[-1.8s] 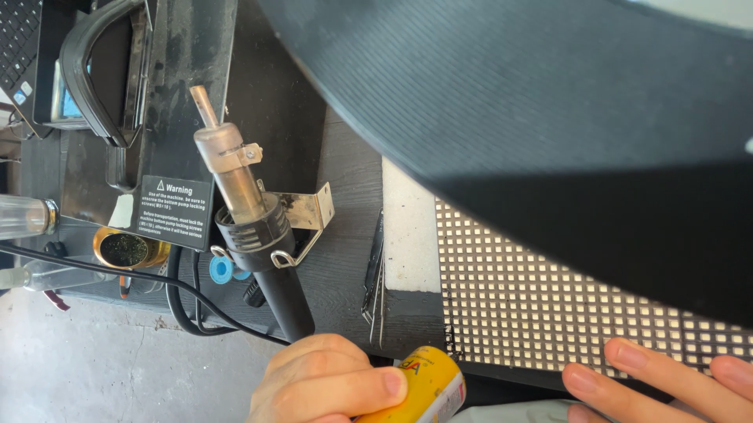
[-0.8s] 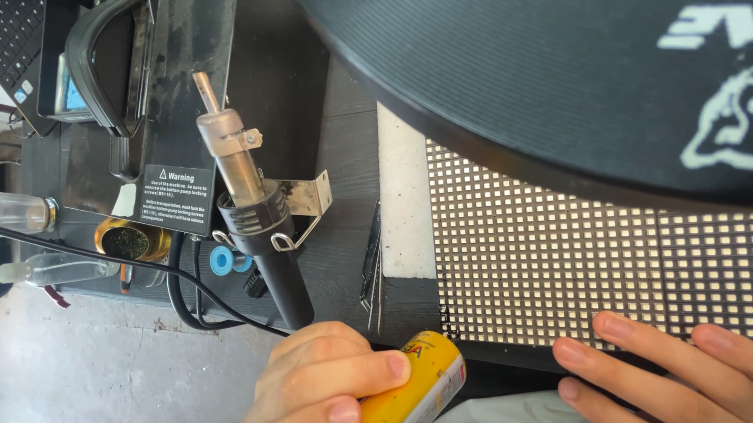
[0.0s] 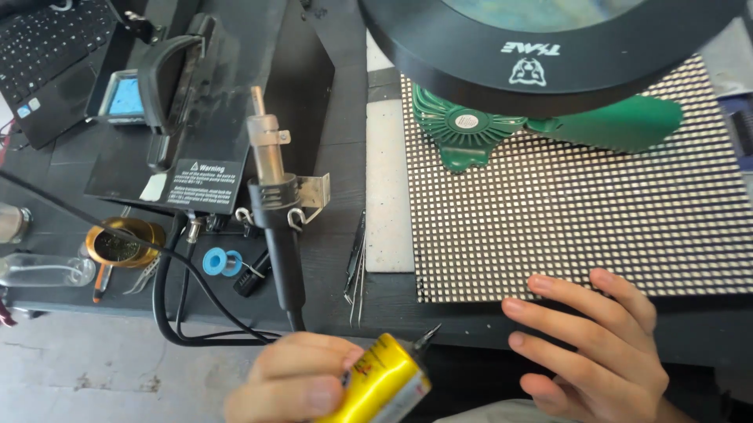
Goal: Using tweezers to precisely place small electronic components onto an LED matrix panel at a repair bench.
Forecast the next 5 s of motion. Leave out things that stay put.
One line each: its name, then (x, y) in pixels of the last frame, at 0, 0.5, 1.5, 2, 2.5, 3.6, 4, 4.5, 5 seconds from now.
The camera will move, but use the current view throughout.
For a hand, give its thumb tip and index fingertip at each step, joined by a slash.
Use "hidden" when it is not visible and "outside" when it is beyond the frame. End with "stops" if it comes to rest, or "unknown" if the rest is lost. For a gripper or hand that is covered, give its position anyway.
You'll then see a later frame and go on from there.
yellow T-7000 glue tube: (376, 388) outside (523, 400) (502, 411) outside outside outside outside outside
small translucent white glue cap: hidden hidden hidden hidden hidden hidden (478, 359) outside outside
left hand: (328, 415)/(332, 391) outside (376, 371)/(334, 315) (231, 333)/(215, 327) (330, 385)/(323, 386) (441, 348)/(477, 321) (481, 381)/(483, 375) outside outside
right hand: (536, 385)/(515, 345) (515, 397)/(487, 408) outside/(494, 359) outside/(476, 371) outside outside/(641, 419) outside outside outside

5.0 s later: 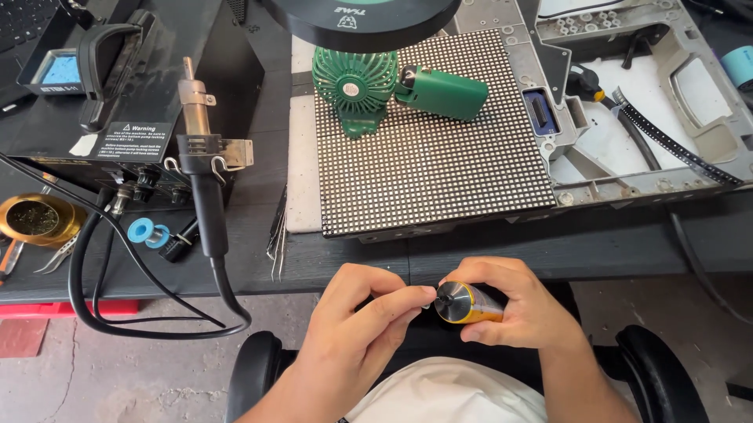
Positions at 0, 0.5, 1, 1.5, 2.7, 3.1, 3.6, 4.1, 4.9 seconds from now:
yellow T-7000 glue tube: (473, 304) (470, 303) (471, 305) (484, 310) (716, 307) outside (663, 29) (617, 62) (617, 62)
small translucent white glue cap: (426, 305) hidden hidden hidden outside outside outside hidden hidden
left hand: (408, 305)/(428, 290) (397, 310)/(429, 301) (439, 306)/(449, 290) (491, 310)/(507, 307) (479, 343)/(489, 304) (422, 324)/(436, 319) (297, 287)/(299, 278) (289, 239)/(261, 209) (285, 233)/(273, 228)
right hand: (459, 335)/(445, 291) (458, 334)/(446, 296) (459, 336)/(447, 297) (513, 342)/(484, 297) outside/(720, 320) outside (682, 9)/outside (485, 267)/(479, 212) (285, 267)/(317, 225)

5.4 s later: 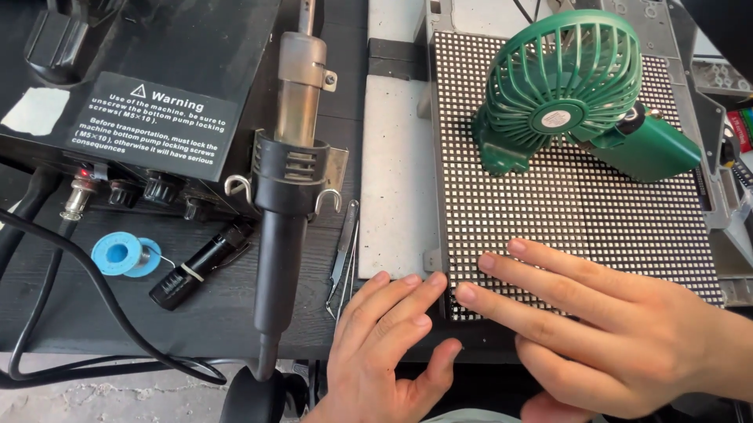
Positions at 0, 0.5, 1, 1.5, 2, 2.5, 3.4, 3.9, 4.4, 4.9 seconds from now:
left hand: (453, 343)/(426, 323) (458, 341)/(426, 317) (459, 342)/(425, 318) (475, 351)/(456, 298) (548, 369)/(498, 294) (567, 392)/(508, 333) (551, 392)/(498, 342) (509, 334)/(484, 325) (532, 399)/(493, 336) (582, 402)/(514, 308)
right hand: outside/(539, 346) outside/(534, 370) outside/(515, 357) (649, 411)/(651, 396) outside/(657, 358) outside/(666, 359) (678, 416)/(666, 356) (667, 400)/(674, 355) (681, 421)/(668, 360) (676, 413)/(666, 360)

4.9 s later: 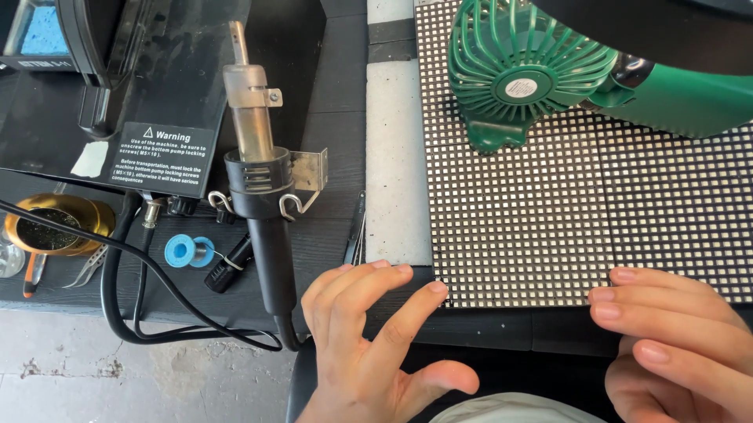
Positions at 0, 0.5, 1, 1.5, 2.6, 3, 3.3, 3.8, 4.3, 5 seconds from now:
left hand: (470, 386)/(439, 289) (462, 393)/(435, 313) (485, 404)/(412, 328) (483, 411)/(405, 341) (499, 421)/(431, 349) outside/(402, 383) outside/(407, 366) outside/(416, 361) (407, 372)/(379, 400) outside/(409, 401)
right hand: (650, 412)/(649, 350) (645, 406)/(647, 347) (651, 406)/(651, 346) (652, 407)/(652, 343) (655, 408)/(651, 341) outside/(651, 347) outside/(647, 343) outside/(649, 346) outside/(647, 348) outside

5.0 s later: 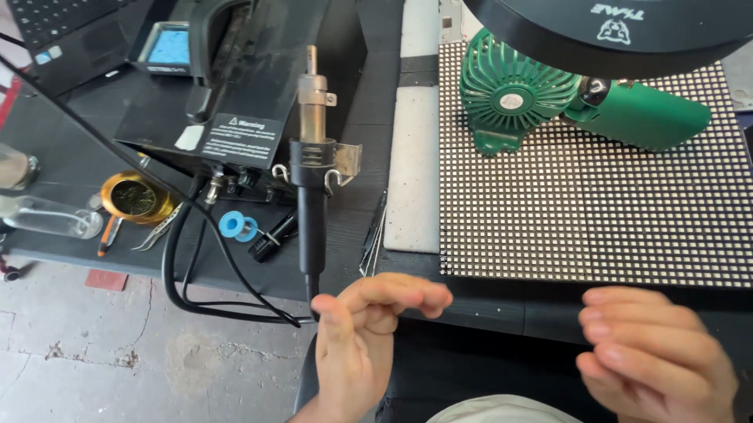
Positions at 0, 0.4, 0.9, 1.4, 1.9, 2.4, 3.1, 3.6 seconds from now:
left hand: (320, 301)/(420, 305) (417, 330)/(387, 325) (418, 259)/(418, 269) (439, 245)/(440, 254) (443, 238)/(440, 251) (433, 244)/(425, 256) (430, 242)/(416, 266) (435, 245)/(423, 266)
right hand: (584, 361)/(606, 350) (526, 385)/(541, 376) (532, 352)/(525, 331) (534, 350)/(526, 332) (540, 349)/(529, 338) (531, 346)/(524, 339) (530, 357)/(526, 347) (536, 358)/(532, 345)

